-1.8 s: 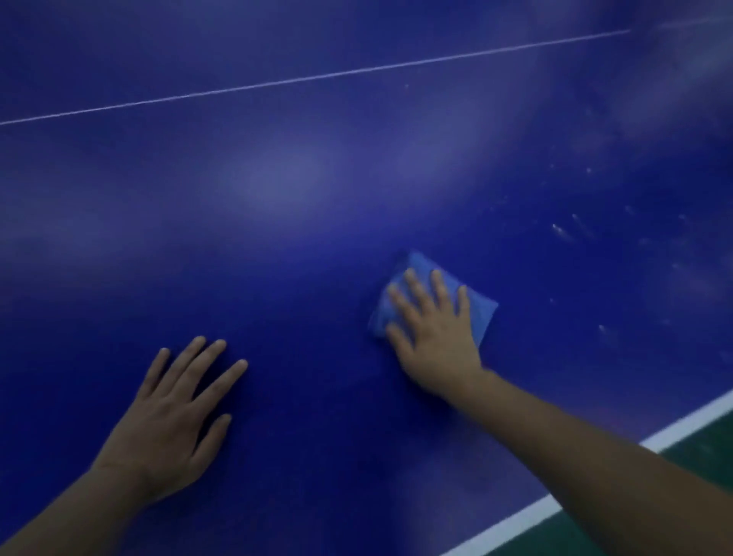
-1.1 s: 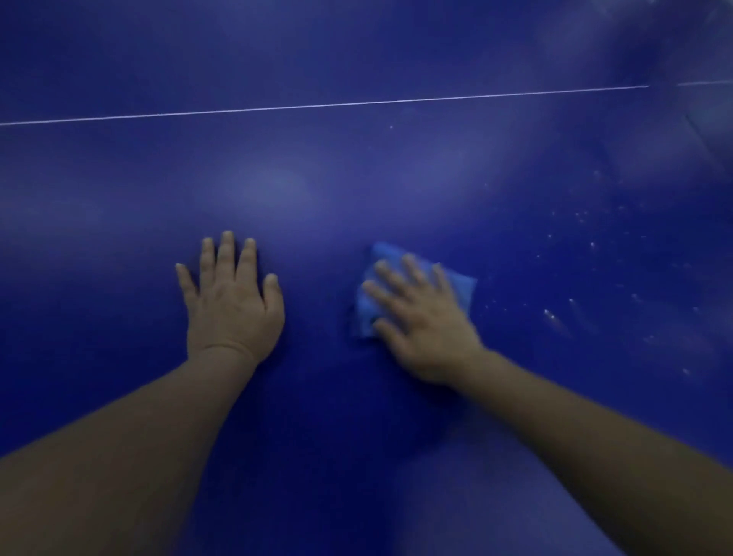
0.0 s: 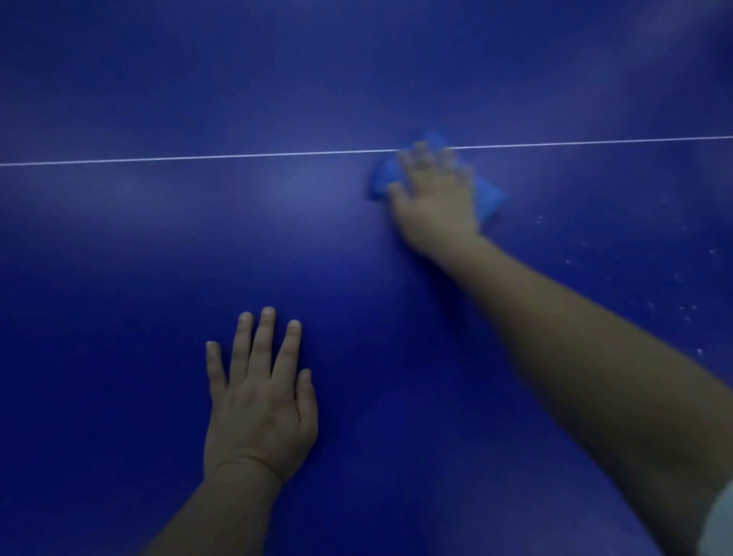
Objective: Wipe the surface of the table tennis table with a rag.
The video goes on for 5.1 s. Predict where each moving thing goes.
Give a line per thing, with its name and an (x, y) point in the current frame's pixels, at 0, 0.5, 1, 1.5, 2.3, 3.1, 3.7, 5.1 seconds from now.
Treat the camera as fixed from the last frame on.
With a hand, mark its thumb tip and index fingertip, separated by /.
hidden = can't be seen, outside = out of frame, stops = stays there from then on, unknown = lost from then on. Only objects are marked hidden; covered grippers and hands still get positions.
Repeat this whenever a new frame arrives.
blue cleaning rag: (436, 187) (377, 197) (435, 215) (464, 251) (539, 212) (497, 356) (529, 374) outside
left hand: (301, 369)/(286, 323) (302, 368)/(285, 323) (303, 369)/(287, 327) (302, 369)/(285, 326) (304, 371)/(286, 320) (309, 366)/(297, 316) (251, 484)/(238, 409) (349, 518)/(341, 434)
right hand: (396, 188)/(408, 152) (344, 208)/(342, 170) (397, 230)/(396, 193) (435, 278)/(420, 236) (498, 213)/(506, 180) (446, 354)/(459, 311) (479, 354)/(499, 314) outside/(527, 507)

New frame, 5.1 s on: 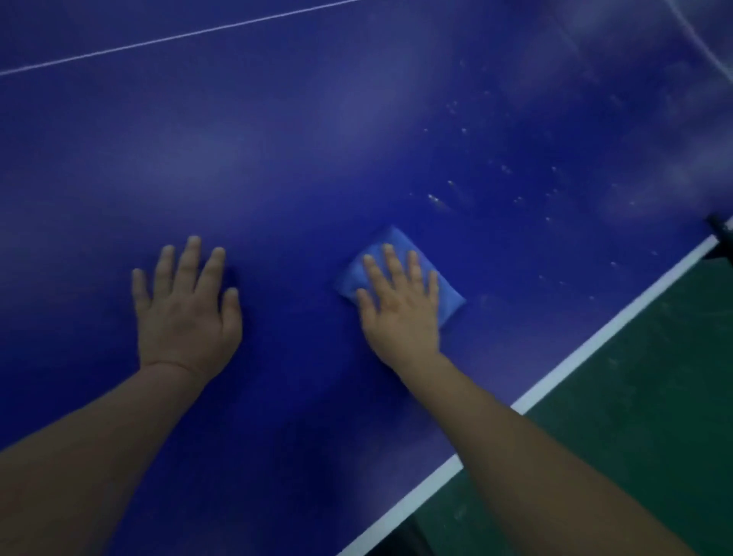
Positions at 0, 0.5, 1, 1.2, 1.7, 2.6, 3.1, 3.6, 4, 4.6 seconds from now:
blue cleaning rag: (401, 288) (414, 300) (457, 299) (568, 304) (340, 183) (590, 286) (536, 260) (495, 233) (430, 251) (522, 124)
left hand: (229, 291)/(211, 252) (331, 284)/(309, 243) (327, 282)/(305, 245) (327, 283)/(305, 244) (323, 285)/(301, 246) (325, 284)/(307, 244) (326, 285)/(306, 244) (324, 286)/(306, 246) (324, 287)/(305, 247) (369, 207)/(325, 185)
right hand: (364, 293)/(372, 261) (381, 313)/(384, 278) (423, 311)/(426, 279) (537, 284)/(553, 270) (307, 187)/(307, 156) (566, 258)/(586, 249) (502, 259)/(512, 231) (464, 241)/(462, 210) (417, 278)/(393, 251) (495, 126)/(490, 104)

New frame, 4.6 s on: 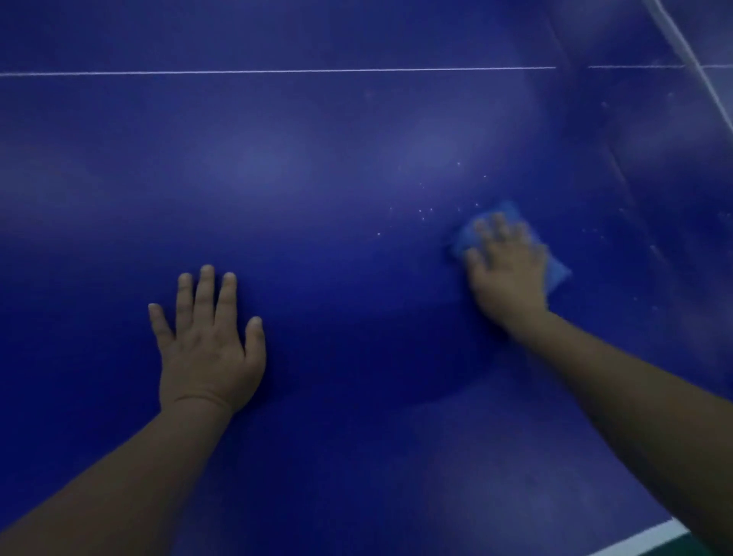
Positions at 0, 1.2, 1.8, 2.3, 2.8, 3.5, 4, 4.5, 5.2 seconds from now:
blue cleaning rag: (510, 258) (496, 169) (469, 181) (437, 111) (356, 92) (491, 107) (465, 105) (481, 140) (425, 291)
right hand: (472, 252)/(482, 221) (464, 147)/(484, 132) (427, 180)/(452, 160) (404, 99)/(423, 78) (319, 94)/(328, 70) (461, 97)/(479, 79) (431, 108)/(437, 83) (446, 138)/(454, 113) (383, 283)/(399, 248)

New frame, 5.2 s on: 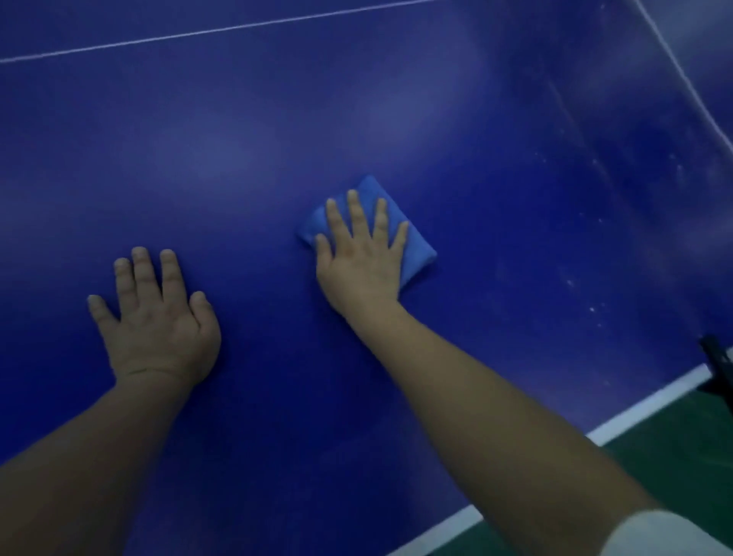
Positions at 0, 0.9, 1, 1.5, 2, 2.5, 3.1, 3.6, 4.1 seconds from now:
blue cleaning rag: (369, 238) (582, 386) (486, 366) (448, 257) (609, 353) (654, 362) (480, 185) (466, 115) (436, 65)
left hand: (192, 291)/(156, 253) (395, 333)/(389, 288) (392, 333)/(387, 291) (388, 332)/(383, 287) (390, 333)/(385, 291) (391, 332)/(386, 290) (390, 335)/(388, 293) (396, 249)/(378, 220) (402, 161)/(380, 138)
right hand: (324, 238)/(336, 200) (548, 355)/(579, 338) (448, 366)/(461, 330) (407, 258)/(417, 224) (581, 319)/(611, 308) (637, 325)/(667, 320) (448, 200)/(441, 170) (437, 131)/(427, 106) (409, 72)/(402, 44)

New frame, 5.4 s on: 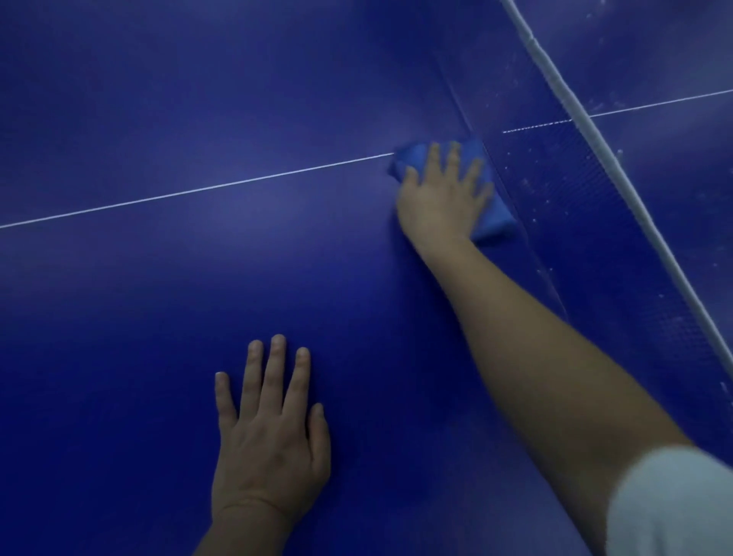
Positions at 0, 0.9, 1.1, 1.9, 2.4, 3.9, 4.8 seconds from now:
blue cleaning rag: (454, 191) (514, 338) (356, 265) (502, 447) (399, 294) (447, 305) outside
left hand: (314, 408)/(297, 354) (314, 405)/(296, 350) (312, 402)/(294, 347) (314, 395)/(295, 338) (316, 392)/(296, 336) (318, 397)/(304, 341) (321, 404)/(306, 345)
right hand: (414, 169)/(440, 146) (471, 305)/(510, 281) (313, 264)/(330, 223) (449, 429)/(475, 390) (354, 281)/(377, 243) (404, 291)/(425, 256) outside

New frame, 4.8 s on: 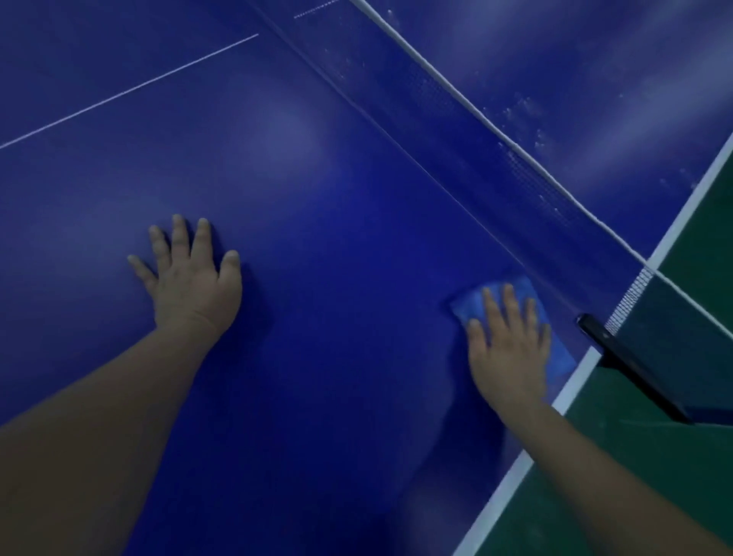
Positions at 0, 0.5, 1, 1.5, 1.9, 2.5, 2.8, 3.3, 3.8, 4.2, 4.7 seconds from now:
blue cleaning rag: (512, 335) (526, 353) (385, 242) (528, 332) (604, 400) (653, 429) (520, 304) (510, 363) (550, 385) (633, 474) outside
left hand: (227, 252)/(198, 221) (370, 359)/(339, 312) (363, 359)/(336, 315) (363, 361)/(335, 319) (364, 359)/(333, 318) (365, 358)/(332, 316) (368, 358)/(335, 317) (373, 359)/(341, 315) (399, 390)/(383, 343) (509, 480)/(492, 422) (639, 524)/(606, 467)
right hand: (475, 321)/(489, 293) (486, 343)/(496, 318) (341, 245)/(345, 212) (492, 308)/(507, 285) (607, 389)/(609, 371) (650, 414)/(643, 398) (491, 284)/(495, 268) (478, 358)/(475, 333) (532, 373)/(526, 352) (620, 457)/(606, 442) outside/(687, 503)

